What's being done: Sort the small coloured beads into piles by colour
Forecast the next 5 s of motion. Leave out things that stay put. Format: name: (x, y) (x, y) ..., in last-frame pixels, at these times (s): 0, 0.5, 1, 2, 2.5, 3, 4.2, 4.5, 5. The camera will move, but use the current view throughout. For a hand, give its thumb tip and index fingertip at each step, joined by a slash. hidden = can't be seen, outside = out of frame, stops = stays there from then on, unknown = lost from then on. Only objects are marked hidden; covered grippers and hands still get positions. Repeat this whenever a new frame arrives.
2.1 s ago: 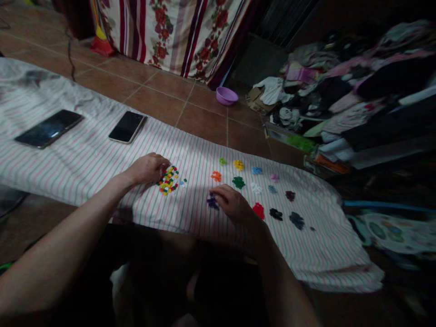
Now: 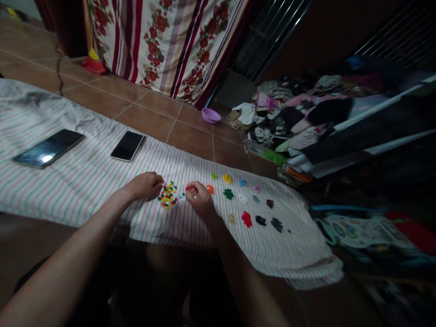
small red bead: (187, 190) (249, 223) (261, 234) (247, 219) hidden hidden hidden hidden hidden
small red bead: hidden hidden hidden hidden hidden hidden (170, 198) (173, 198) (187, 207)
left hand: (162, 184)/(162, 185) (155, 188)/(160, 187) (155, 207)/(158, 200) (148, 223)/(148, 208) (150, 224)/(150, 208) (153, 228)/(157, 208) stops
right hand: (189, 192)/(186, 189) (248, 228)/(249, 225) (264, 239)/(261, 233) (248, 225)/(245, 218) (253, 228)/(249, 215) (206, 219)/(200, 215) (173, 204)/(169, 201) (174, 201)/(172, 200) (188, 211)/(187, 209)

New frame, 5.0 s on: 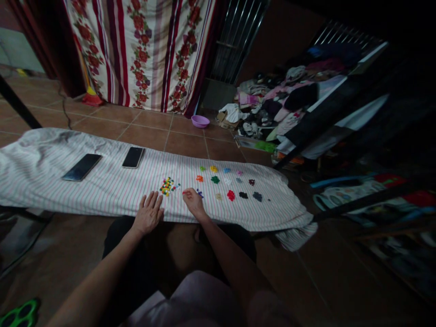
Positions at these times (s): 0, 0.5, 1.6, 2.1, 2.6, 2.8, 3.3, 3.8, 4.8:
small red bead: (183, 193) hidden (235, 196) hidden hidden hidden hidden hidden hidden

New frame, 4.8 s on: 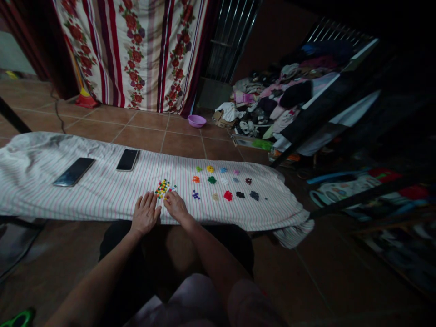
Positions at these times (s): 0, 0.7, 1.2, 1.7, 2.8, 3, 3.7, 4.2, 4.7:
small yellow bead: (166, 195) (170, 194) (189, 189) (208, 178) hidden hidden hidden hidden hidden
left hand: (159, 208)/(157, 196) (160, 208)/(157, 196) (160, 207)/(157, 196) (159, 207)/(158, 196) (159, 208)/(159, 194) (159, 208)/(159, 195) (159, 207)/(158, 196) (151, 192)/(150, 189) (151, 190)/(151, 183)
right hand: (165, 200)/(163, 200) (170, 197)/(169, 197) (189, 193)/(189, 191) (209, 181)/(207, 179) unknown

